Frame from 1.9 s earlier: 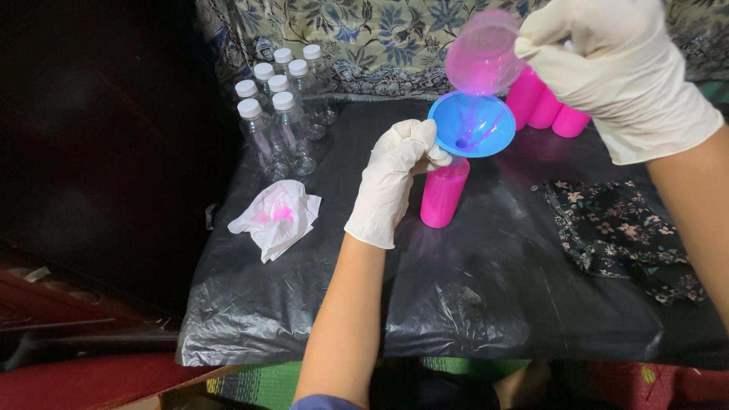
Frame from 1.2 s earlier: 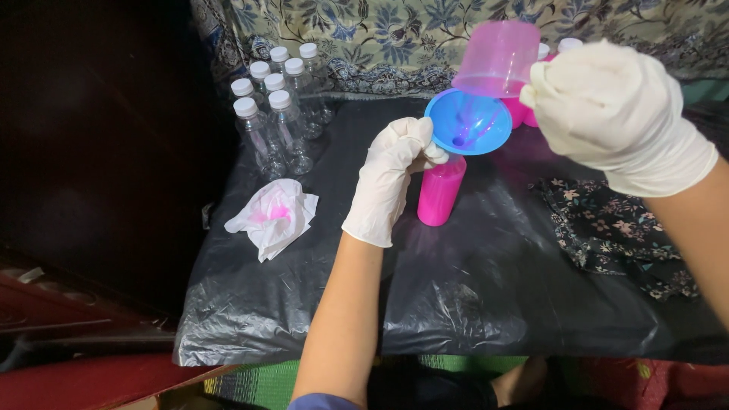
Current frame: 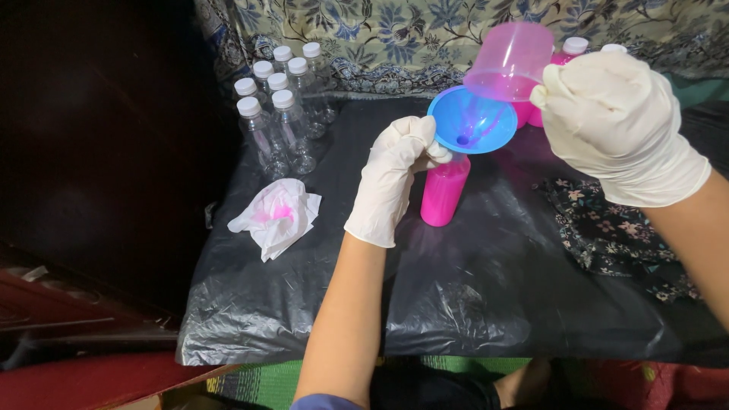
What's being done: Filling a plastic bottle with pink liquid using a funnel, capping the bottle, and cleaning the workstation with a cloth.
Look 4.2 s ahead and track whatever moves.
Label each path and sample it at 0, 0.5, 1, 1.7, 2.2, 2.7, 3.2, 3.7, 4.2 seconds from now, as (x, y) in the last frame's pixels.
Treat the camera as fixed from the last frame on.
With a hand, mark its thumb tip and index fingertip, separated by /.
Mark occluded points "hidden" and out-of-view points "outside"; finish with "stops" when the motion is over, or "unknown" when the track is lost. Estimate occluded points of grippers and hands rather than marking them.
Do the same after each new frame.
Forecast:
translucent measuring cup: (509, 63) (501, 80) (504, 90) (512, 68) (509, 73) (507, 77) (512, 87) (541, 44) (565, 90)
left hand: (429, 142)/(420, 157) (433, 131)/(424, 156) (428, 144)/(415, 156) (429, 143)/(424, 154) (432, 131)/(428, 154) (428, 142)/(423, 154) (429, 121)/(434, 150) (427, 136)/(426, 152) (430, 131)/(427, 152)
right hand: (549, 88)/(540, 85) (523, 109)/(533, 106) (522, 116)/(545, 121) (545, 100)/(549, 97) (527, 110)/(543, 109) (526, 109)/(539, 111) (549, 113)/(557, 124) (580, 55)/(581, 57) (610, 74)/(623, 77)

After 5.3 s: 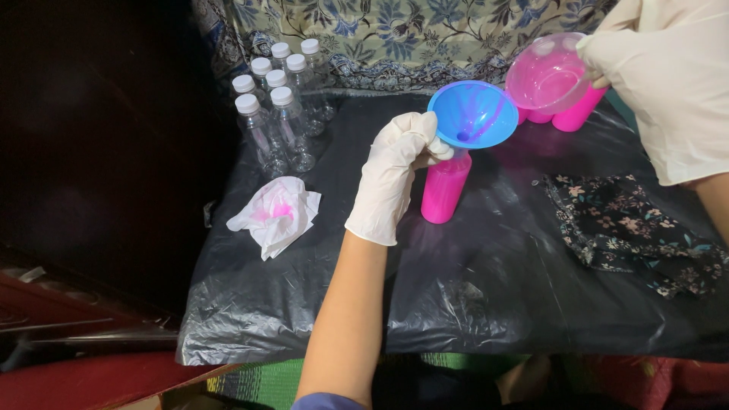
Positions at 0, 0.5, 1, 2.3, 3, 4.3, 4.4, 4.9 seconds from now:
translucent measuring cup: (552, 73) (549, 71) (523, 55) (524, 47) (524, 53) (531, 52) (529, 53) (543, 68)
left hand: (444, 124)/(443, 141) (433, 118)/(435, 147) (434, 122)/(434, 147) (434, 133)/(429, 150) (434, 130)/(430, 148) (431, 138)/(428, 151) (433, 135)/(431, 151) (435, 116)/(434, 148)
right hand: (591, 54)/(604, 60) (581, 39)/(599, 53) (570, 35)/(583, 49) (568, 47)/(564, 45) (552, 86)/(548, 56) (583, 59)/(566, 56) (580, 58)/(567, 55) (575, 60)/(577, 76)

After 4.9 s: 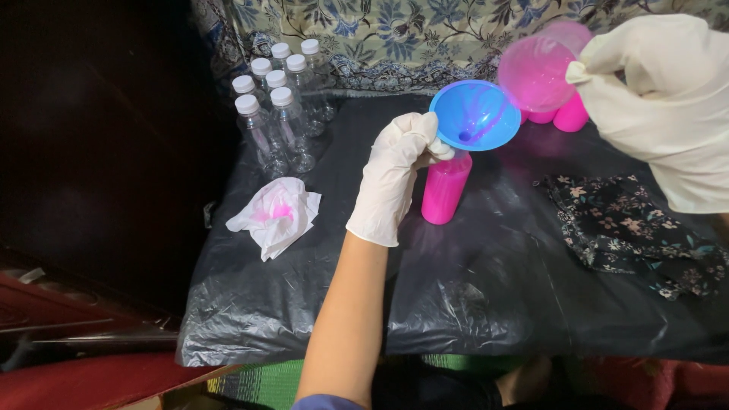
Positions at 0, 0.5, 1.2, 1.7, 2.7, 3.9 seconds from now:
translucent measuring cup: (543, 68) (527, 47) (511, 57) (509, 60) (512, 58) (505, 40)
left hand: (434, 117)/(433, 149) (434, 118)/(438, 149) (436, 121)/(434, 149) (433, 136)/(428, 151) (431, 143)/(419, 154) (432, 134)/(435, 152)
right hand: (575, 60)/(577, 76) (573, 55)/(566, 55) (541, 77)/(545, 63) (535, 97)/(543, 85) (554, 81)/(578, 47) (533, 53)/(532, 57)

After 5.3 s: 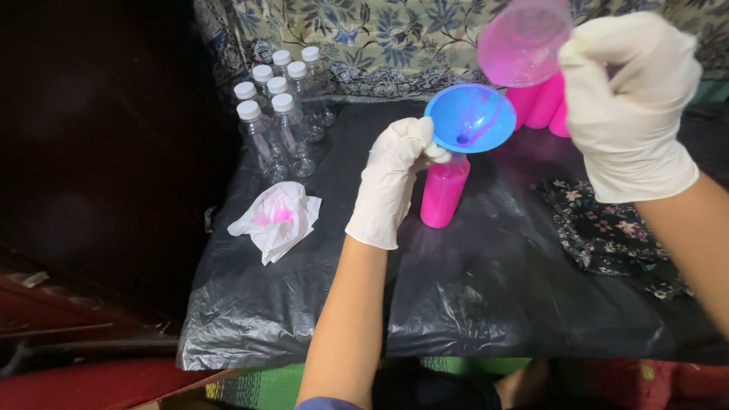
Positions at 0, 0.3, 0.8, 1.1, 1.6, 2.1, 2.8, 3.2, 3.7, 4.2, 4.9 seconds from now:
blue plastic funnel: (470, 120) (461, 110) (466, 106) (467, 113) (456, 113) (458, 112) (459, 112) (455, 110) (450, 110) (450, 113) (461, 116)
translucent measuring cup: (524, 42) (571, 33) (543, 84) (511, 127) (501, 136) stops
left hand: (430, 124)/(433, 156) (420, 126)/(422, 150) (427, 116)/(417, 147) (435, 122)/(424, 142) (422, 123)/(422, 126) (422, 122)/(424, 124) (421, 122)/(423, 126) (421, 121)/(424, 124) (415, 119)/(417, 122) (419, 120)/(423, 124) (429, 126)/(430, 131)
right hand: (578, 54)/(581, 84) (611, 52)/(602, 54) (570, 103)/(562, 113) (539, 130)/(550, 127) (531, 132)/(539, 132) (530, 130)/(539, 134) stops

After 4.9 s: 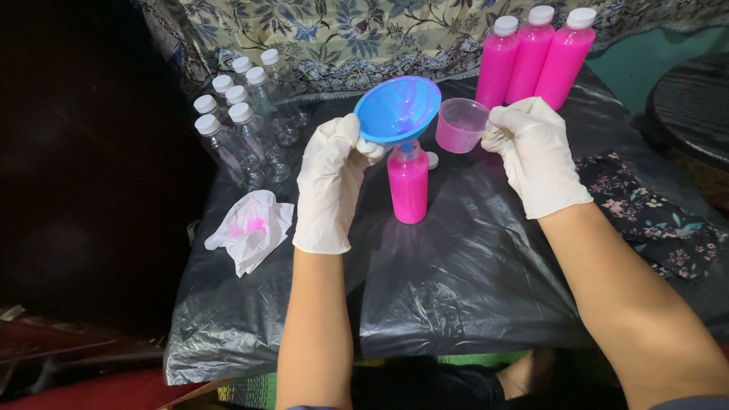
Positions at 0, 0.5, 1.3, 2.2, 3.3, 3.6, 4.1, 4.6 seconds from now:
blue plastic funnel: (398, 112) (406, 113) (406, 114) (407, 114) (396, 110) (402, 115) (404, 123) (408, 122)
translucent measuring cup: (461, 125) (462, 125) (462, 127) (464, 127) (462, 126) (463, 127) (467, 51) (447, 63)
left hand: (365, 126)/(369, 131) (376, 124)/(377, 135) (378, 129)/(378, 140) (376, 130)/(376, 141) (365, 126)/(366, 137) (370, 127)/(371, 133) (363, 145)/(369, 153) (369, 131)/(375, 147)
right hand: (493, 113)/(503, 117) (494, 112)/(503, 117) (494, 114)/(502, 117) (493, 114)/(503, 116) (490, 118)/(501, 118) (493, 117)/(503, 116) (514, 44)/(545, 40) (491, 57)/(513, 42)

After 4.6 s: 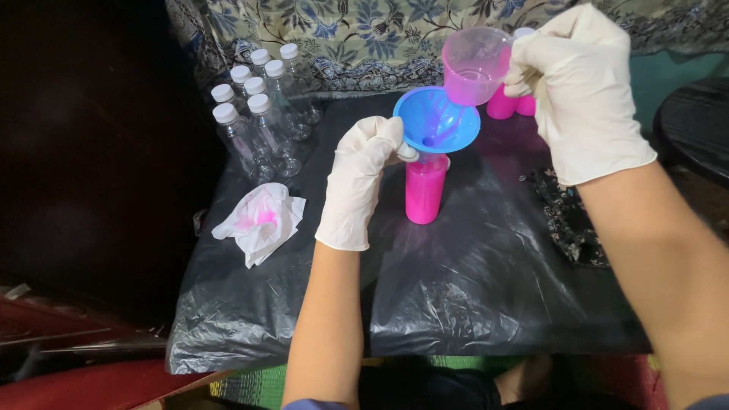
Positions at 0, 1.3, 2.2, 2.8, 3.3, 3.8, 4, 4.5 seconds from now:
blue plastic funnel: (436, 121) (390, 93) (167, 170) (238, 191) (234, 210) (227, 216) (229, 217) (237, 217)
translucent measuring cup: (476, 66) (526, 108) (239, 206) (253, 218) (262, 232) hidden hidden hidden
left hand: (398, 127)/(401, 143) (353, 109)/(354, 137) (172, 184)/(172, 190) (233, 211)/(235, 206) (218, 223)/(223, 230) (208, 220)/(215, 220) (209, 215)/(209, 207) (186, 213)/(181, 198)
right hand: (520, 63)/(543, 50) (578, 112)/(603, 108) (262, 184)/(270, 184) (274, 207)/(276, 204) (276, 218)/(279, 216) (279, 214)/(279, 215) (274, 214)/(277, 216) (284, 209)/(287, 210)

